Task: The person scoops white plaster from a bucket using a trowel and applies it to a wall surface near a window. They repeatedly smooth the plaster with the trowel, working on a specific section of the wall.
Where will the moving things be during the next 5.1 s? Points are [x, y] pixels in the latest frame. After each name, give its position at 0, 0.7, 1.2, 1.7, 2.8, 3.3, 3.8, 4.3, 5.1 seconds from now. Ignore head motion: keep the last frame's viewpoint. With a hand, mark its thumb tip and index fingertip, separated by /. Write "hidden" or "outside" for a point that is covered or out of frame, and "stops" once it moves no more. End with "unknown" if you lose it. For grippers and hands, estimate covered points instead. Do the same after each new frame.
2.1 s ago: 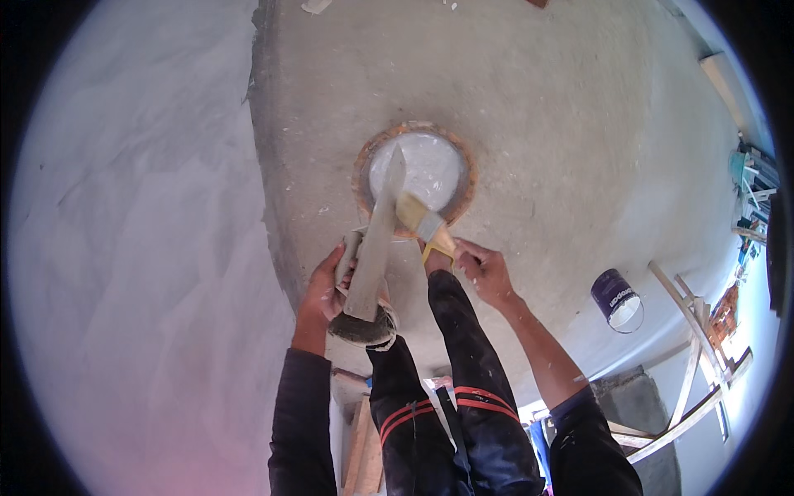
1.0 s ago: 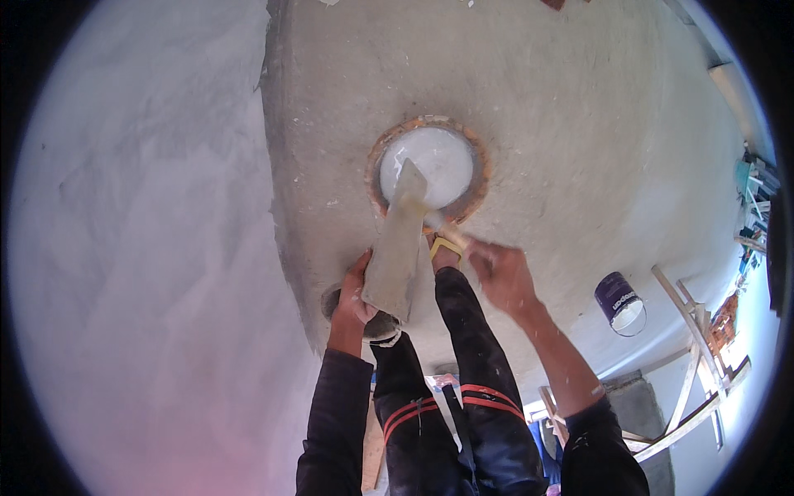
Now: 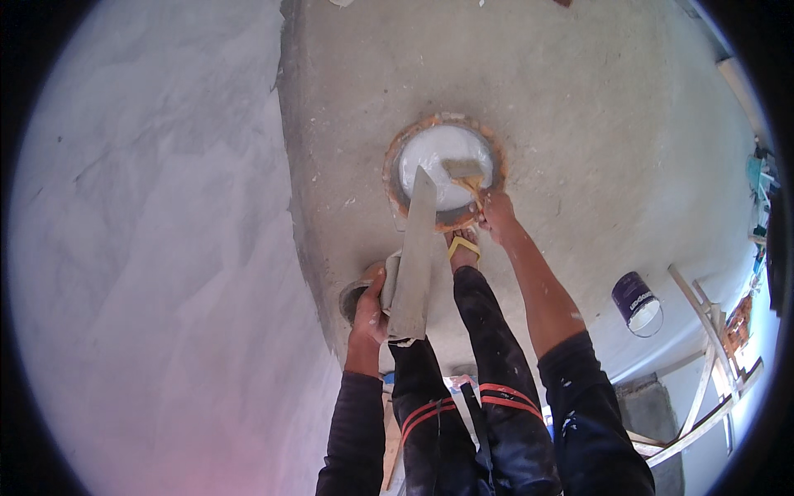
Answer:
metal plastering trowel: [414, 258] [427, 255] [416, 256] [412, 260] [425, 256] [537, 204] [632, 295] [666, 366] hidden
wooden-handled paintbrush: [469, 180] [476, 197] [477, 189] [471, 168] [462, 201] [462, 201] hidden hidden hidden
left hand: [381, 272]/[400, 272] [396, 273]/[414, 269] [385, 266]/[398, 272] [380, 268]/[402, 265] [421, 295]/[417, 285] [568, 309]/[547, 266] [353, 487]/[321, 439] outside [105, 448]/[95, 440]
right hand: [477, 188]/[473, 196] [497, 213]/[485, 222] [495, 218]/[499, 219] [489, 191]/[493, 184] [501, 230]/[508, 225] [533, 287]/[544, 246] [642, 396]/[729, 279] [641, 382]/[679, 355] unknown

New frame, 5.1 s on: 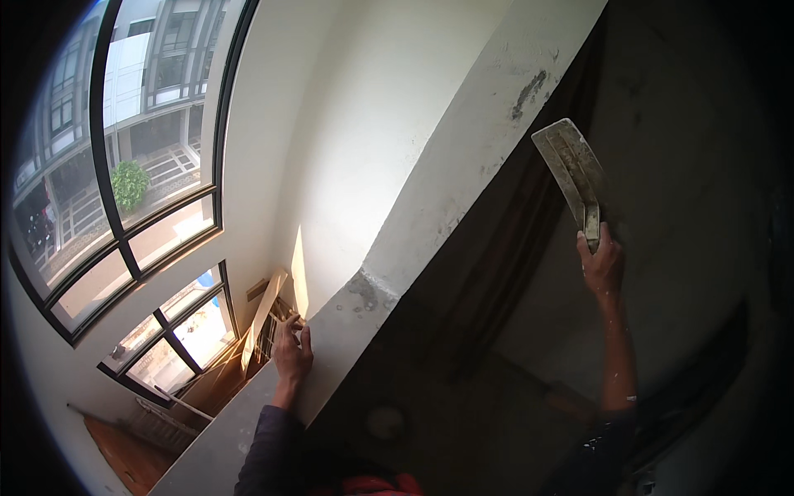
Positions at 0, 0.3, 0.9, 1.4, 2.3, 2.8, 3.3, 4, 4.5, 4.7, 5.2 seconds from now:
metal plastering trowel: [581, 186] [550, 139] [478, 238] [509, 198] [464, 245] [466, 245] [428, 297] [423, 287] [422, 294] [421, 296] [456, 247]
right hand: [578, 237]/[590, 232] [553, 181]/[566, 188] [480, 263]/[492, 269] [495, 225]/[506, 239] [450, 273]/[461, 287] [453, 274]/[462, 281] [425, 309]/[436, 319] [416, 302]/[427, 311] [417, 310]/[429, 318] [418, 311]/[429, 317] [449, 269]/[461, 278]

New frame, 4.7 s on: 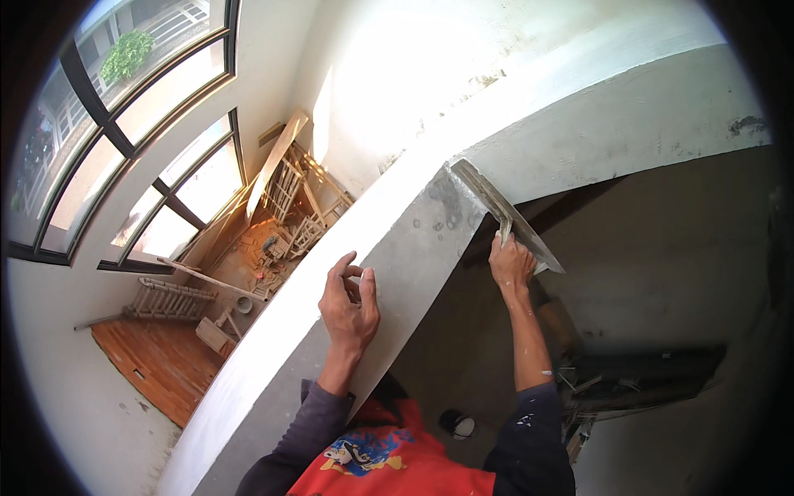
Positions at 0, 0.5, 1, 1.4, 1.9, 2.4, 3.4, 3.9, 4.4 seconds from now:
metal plastering trowel: [507, 215] [588, 193] [708, 145] [727, 137] [705, 167] [729, 157] [712, 166] hidden hidden
left hand: [369, 271]/[353, 254] [366, 269]/[351, 252] [362, 267]/[348, 249] [362, 267]/[348, 249] [362, 267]/[348, 249] [361, 266]/[349, 249] [360, 261]/[349, 245] [354, 263]/[342, 246] [350, 269]/[338, 252]
right hand: [501, 234]/[509, 242] [574, 221]/[577, 231] [699, 179]/[692, 192] [713, 176]/[706, 189] [687, 196]/[680, 210] [709, 194]/[703, 208] [710, 197]/[704, 212] unknown

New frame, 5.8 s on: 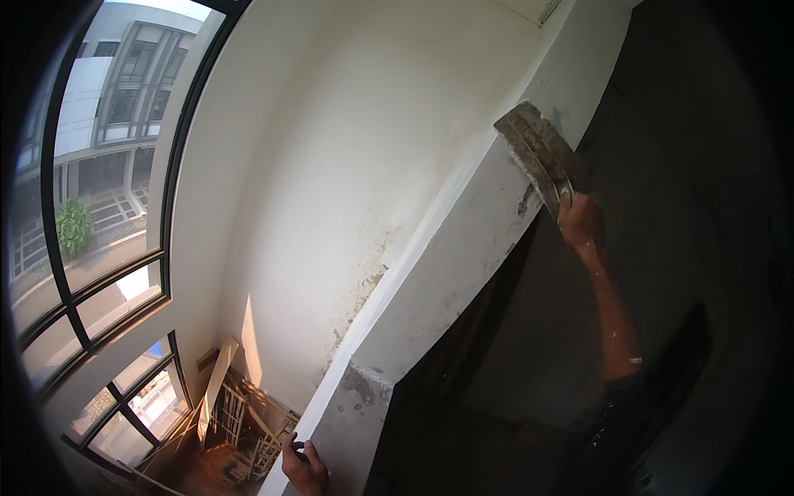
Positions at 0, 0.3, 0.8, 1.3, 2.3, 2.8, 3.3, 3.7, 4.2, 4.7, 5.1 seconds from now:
metal plastering trowel: [552, 169] [587, 129] [474, 294] [520, 196] [424, 365] [435, 340] [434, 345] [416, 362] [410, 321] [405, 325] [403, 360]
left hand: [299, 446]/[286, 437] [306, 446]/[293, 438] [304, 445]/[293, 436] [309, 443]/[295, 435] [314, 442]/[301, 433] [309, 444]/[296, 435] [313, 445]/[299, 437] [320, 441]/[306, 432] stops
right hand: [555, 189]/[560, 203] [593, 143]/[601, 158] [482, 307]/[494, 312] [530, 226]/[539, 239] [428, 380]/[436, 382] [429, 362]/[441, 364] [428, 361]/[441, 368] [414, 376]/[426, 379] [405, 341]/[416, 348] [400, 346]/[414, 352] [405, 373]/[416, 377]

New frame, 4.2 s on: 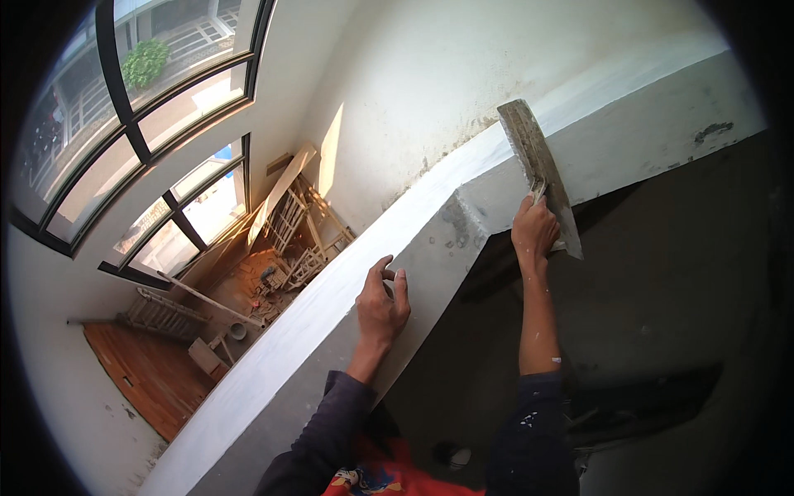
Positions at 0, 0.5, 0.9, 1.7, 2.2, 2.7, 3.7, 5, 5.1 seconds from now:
metal plastering trowel: [541, 176] [531, 178] [509, 214] [516, 224] [543, 227] [543, 245] [429, 356] [364, 348] [366, 347]
left hand: [401, 274]/[388, 259] [402, 275]/[389, 261] [404, 275]/[392, 261] [404, 276]/[392, 262] [402, 273]/[389, 260] [397, 277]/[386, 263] [438, 380]/[434, 364] [366, 366]/[356, 354] [368, 366]/[360, 351]
right hand: [529, 195]/[533, 208] [520, 198]/[526, 211] [506, 229]/[513, 238] [511, 242]/[517, 252] [538, 245]/[542, 254] [544, 261]/[533, 274] [428, 366]/[419, 361] [419, 363]/[420, 361] [422, 362]/[422, 359]

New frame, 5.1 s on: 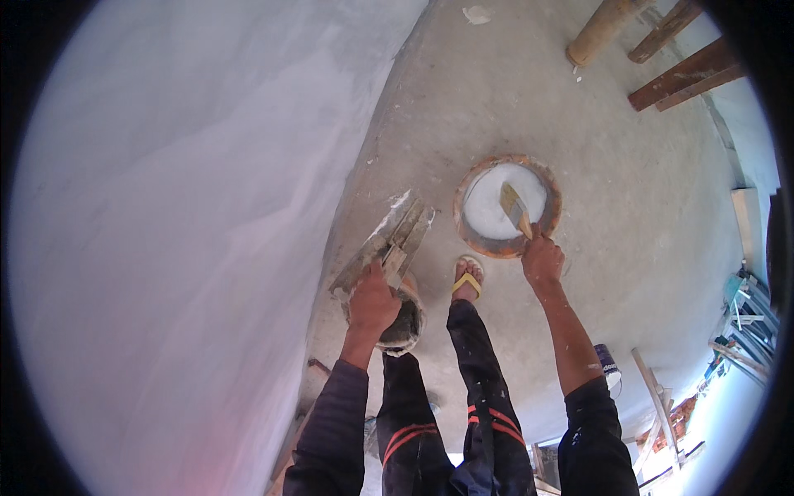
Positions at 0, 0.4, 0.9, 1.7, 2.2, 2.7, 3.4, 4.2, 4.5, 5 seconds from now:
metal plastering trowel: [386, 248] [389, 254] [378, 264] [367, 270] [375, 277] [369, 284] [371, 286] [372, 285] [370, 287] [386, 299]
wooden-handled paintbrush: [520, 216] [528, 217] [416, 245] [414, 234] [408, 254] [402, 251] [394, 266] [427, 239] [400, 271] [505, 214]
left hand: [388, 290]/[373, 262] [404, 287]/[386, 262] [397, 296]/[392, 275] [387, 305]/[378, 278] [390, 308]/[380, 282] [381, 318]/[375, 292] [384, 321]/[379, 295] [381, 324]/[375, 296] [381, 324]/[375, 297] [383, 355]/[373, 327]
right hand: [533, 242]/[535, 233] [538, 246]/[542, 232] [438, 274]/[436, 252] [434, 264]/[433, 248] [434, 277]/[434, 262] [423, 278]/[425, 262] [426, 286]/[422, 271] [444, 259]/[441, 245] [430, 292]/[426, 277] [519, 247]/[522, 237]

